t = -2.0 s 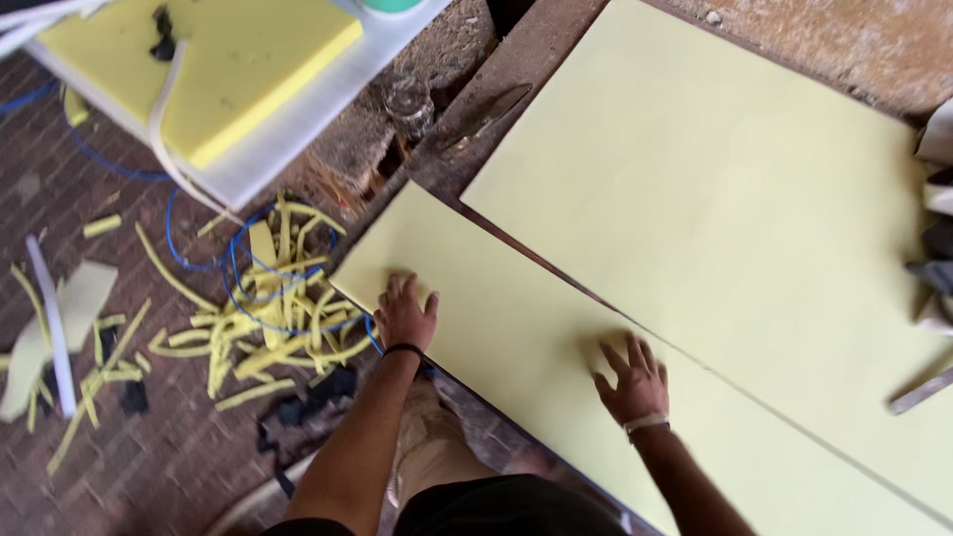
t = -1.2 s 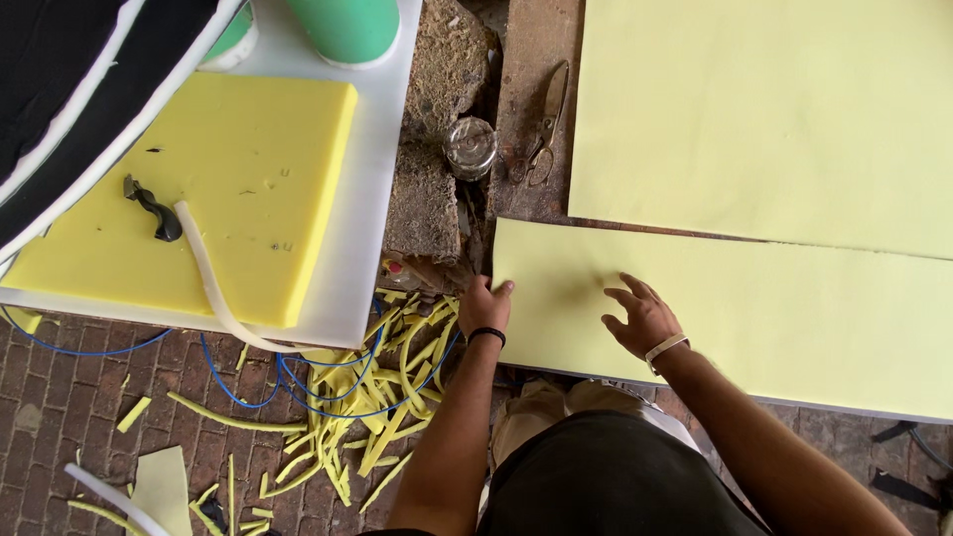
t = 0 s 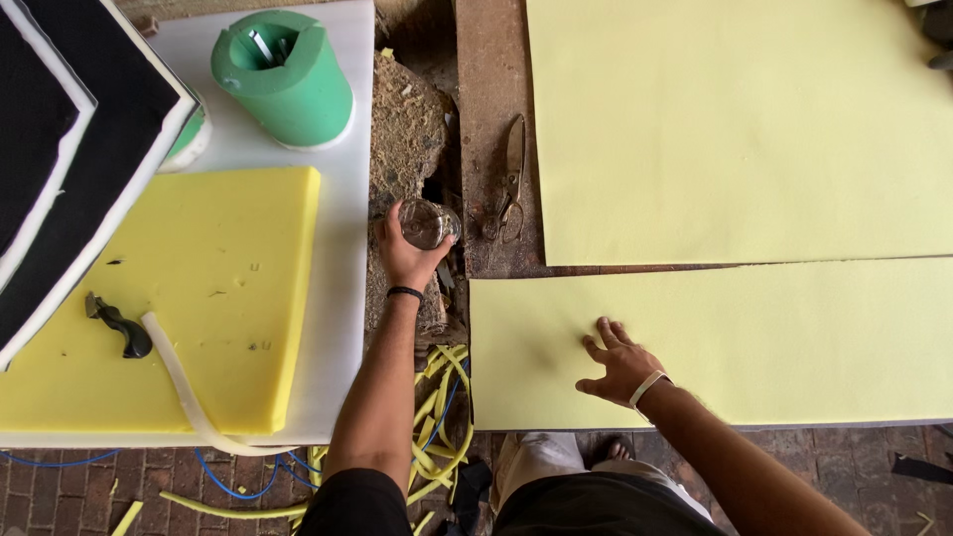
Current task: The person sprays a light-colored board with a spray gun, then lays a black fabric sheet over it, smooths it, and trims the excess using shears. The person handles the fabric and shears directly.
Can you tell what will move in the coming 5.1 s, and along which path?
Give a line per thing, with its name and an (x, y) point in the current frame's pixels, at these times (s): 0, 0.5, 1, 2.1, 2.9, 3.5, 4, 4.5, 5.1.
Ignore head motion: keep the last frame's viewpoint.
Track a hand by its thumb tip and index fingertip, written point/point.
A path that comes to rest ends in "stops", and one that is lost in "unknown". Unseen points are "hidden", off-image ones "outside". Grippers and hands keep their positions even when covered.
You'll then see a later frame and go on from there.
metal spray gun: (426, 225) (499, 406) (780, 368) (598, 512) outside outside outside outside outside
blue air hose: (276, 469) outside outside outside outside outside outside outside outside
left hand: (453, 237)/(401, 198) (503, 313)/(397, 207) outside outside outside (870, 510)/(853, 502) outside outside outside
right hand: (578, 391)/(583, 339) (504, 436)/(528, 339) (674, 361)/(675, 347) (577, 491)/(581, 477) outside outside outside outside outside

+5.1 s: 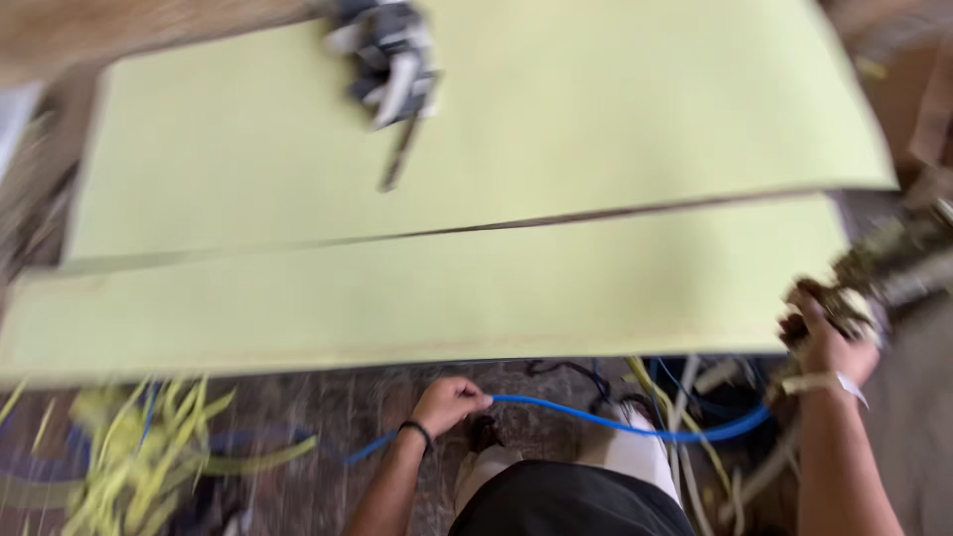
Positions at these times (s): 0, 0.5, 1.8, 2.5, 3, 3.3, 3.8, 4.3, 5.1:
metal spray gun: (871, 280) (597, 191) (579, 196) (562, 197) (576, 199) (569, 199) (571, 203) (593, 208) (570, 204)
blue air hose: (551, 406) (441, 467) (447, 478) (448, 478) (470, 472) (463, 473) (459, 482) (459, 426) (453, 454)
left hand: (490, 401)/(484, 400) (515, 410)/(496, 408) (522, 407)/(503, 405) (519, 407)/(501, 406) (543, 401)/(524, 402) (533, 403)/(515, 405) (533, 409)/(514, 409) (530, 363)/(511, 362) (523, 381)/(507, 382)
right hand: (804, 302)/(834, 298) (599, 231)/(590, 226) (592, 232)/(588, 231) (581, 232)/(575, 226) (586, 243)/(570, 239) (590, 239)/(584, 234) (593, 244)/(590, 241) (587, 249)/(581, 241) (584, 232)/(578, 227)

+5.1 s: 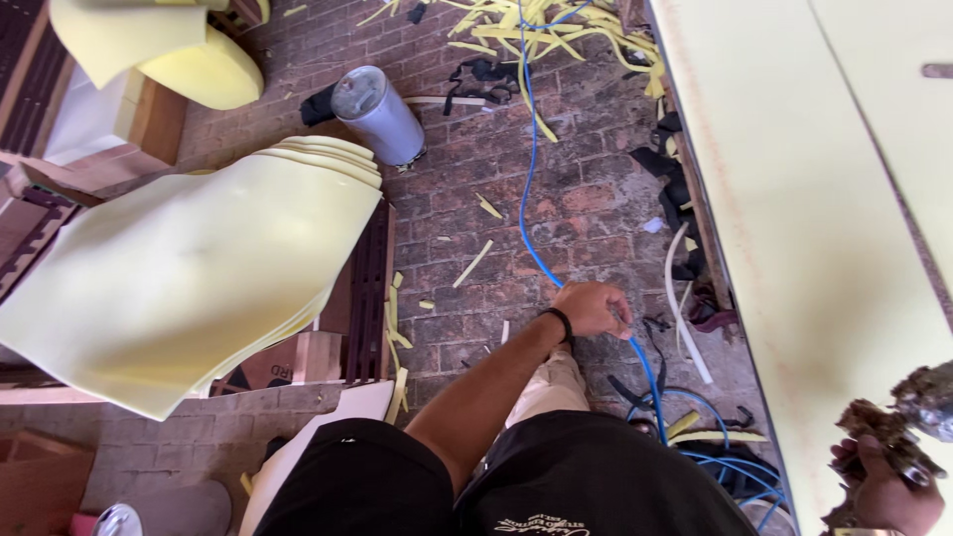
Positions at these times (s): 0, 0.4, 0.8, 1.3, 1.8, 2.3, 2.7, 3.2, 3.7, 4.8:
metal spray gun: (908, 421) (902, 443) (925, 420) (927, 427) (950, 453) (930, 420) outside outside outside outside
blue air hose: (551, 277) (562, 284) (545, 275) (554, 274) (564, 319) (538, 311) (565, 282) (663, 414) (686, 468) (626, 412)
left hand: (629, 340)/(625, 324) (638, 348)/(636, 333) (618, 341)/(615, 324) (621, 340)/(621, 323) (287, 34)/outside (665, 370)/(664, 340) (625, 374)/(602, 356) (669, 393)/(664, 369) (692, 441)/(686, 413) (625, 378)/(621, 353)
right hand: (854, 439)/(862, 432) (848, 432)/(856, 430) (853, 445)/(860, 443) (858, 456)/(866, 453) (877, 463)/(880, 458) (865, 422)/(876, 417) outside outside outside (851, 487)/(859, 484)

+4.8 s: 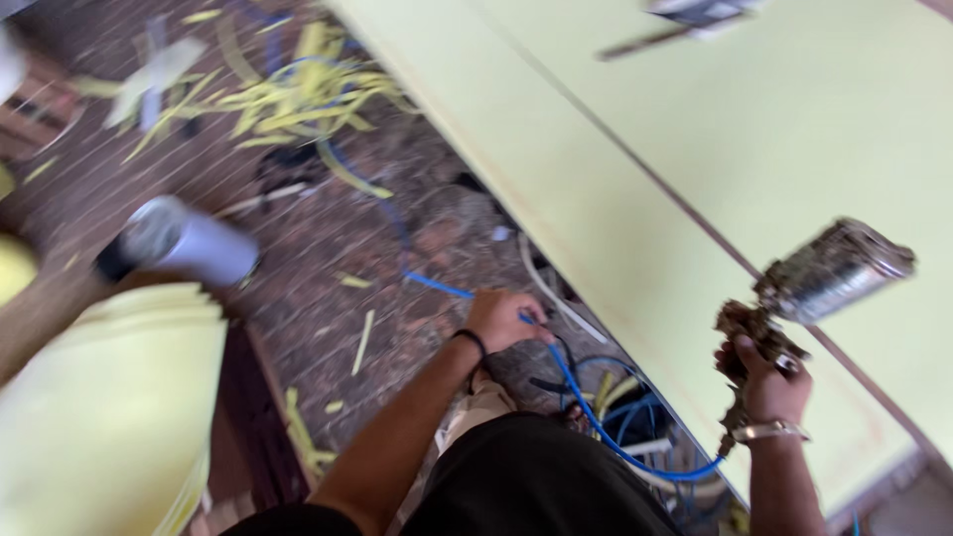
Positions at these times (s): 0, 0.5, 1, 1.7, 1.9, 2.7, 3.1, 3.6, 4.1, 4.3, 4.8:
metal spray gun: (797, 298) (726, 252) (721, 274) (713, 262) (712, 259) (728, 227) (784, 284) (797, 258) (609, 71) (551, 26) outside
blue air hose: (566, 372) (532, 340) (528, 335) (530, 345) (531, 347) (562, 324) (549, 355) (550, 336) (434, 201) (387, 160) (314, 74)
left hand: (552, 343)/(539, 324) (525, 333)/(510, 309) (526, 338)/(515, 313) (522, 341)/(511, 316) (522, 336)/(509, 313) (542, 309)/(529, 286) (538, 332)/(525, 312) (538, 312)/(527, 294) (414, 176)/(405, 166) (367, 140)/(362, 134) (293, 63)/(287, 63)
right hand: (741, 339)/(744, 334) (691, 299)/(694, 293) (695, 307)/(695, 302) (683, 303)/(684, 301) (682, 302)/(684, 298) (710, 259)/(710, 250) (723, 330)/(729, 332) (729, 300)/(734, 304) (569, 124)/(575, 127) (516, 78)/(524, 83) outside

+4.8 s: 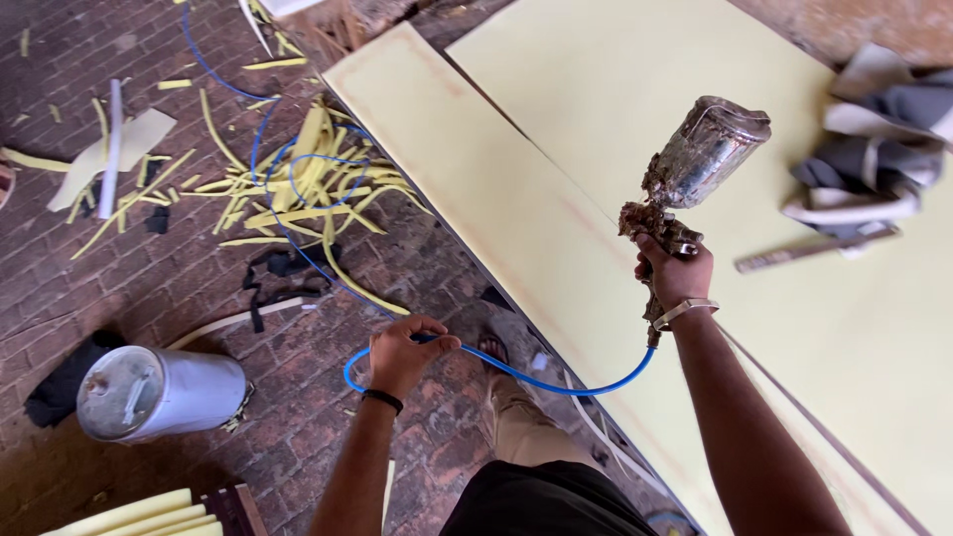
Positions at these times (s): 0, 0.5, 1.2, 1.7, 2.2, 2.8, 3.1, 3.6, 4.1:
metal spray gun: (682, 183) (534, 48) (507, 115) (564, 238) (662, 394) outside outside outside outside
blue air hose: (488, 359) (389, 234) (359, 190) (391, 237) (458, 348) (584, 457) (608, 453) (645, 481) outside
left hand: (457, 344)/(439, 333) (358, 229)/(343, 230) (358, 171)/(359, 163) (407, 220)/(410, 211) (472, 322)/(480, 302) (597, 425)/(597, 399) (623, 430)/(624, 407) (651, 451)/(646, 425) outside
right hand: (641, 236)/(646, 238) (507, 105)/(513, 110) (474, 152)/(481, 159) (498, 254)/(517, 258) (592, 408)/(615, 411) outside outside outside outside

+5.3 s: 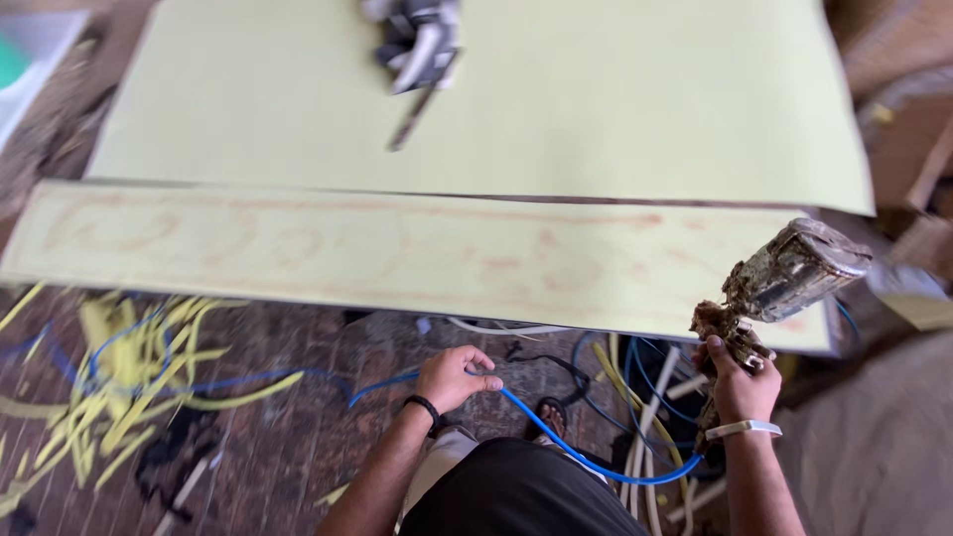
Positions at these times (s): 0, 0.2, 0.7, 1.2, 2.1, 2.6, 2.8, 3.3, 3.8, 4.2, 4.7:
metal spray gun: (762, 295) (614, 239) (300, 230) (132, 204) (31, 205) (1, 176) outside (30, 189) (20, 151) (20, 151) hidden
blue air hose: (523, 408) (435, 414) (165, 480) (30, 453) outside outside outside outside outside hidden hidden
left hand: (502, 385)/(487, 367) (411, 398)/(396, 382) (159, 472)/(153, 464) (26, 460)/(22, 456) outside outside outside (1, 231)/(11, 228) outside (42, 324)/(56, 320) (66, 532)/outside
right hand: (711, 336)/(713, 330) (578, 298)/(584, 295) (249, 307)/(264, 294) (74, 271)/(90, 259) outside/(11, 243) outside outside outside/(13, 266) outside/(24, 286) (18, 516)/(55, 502) outside

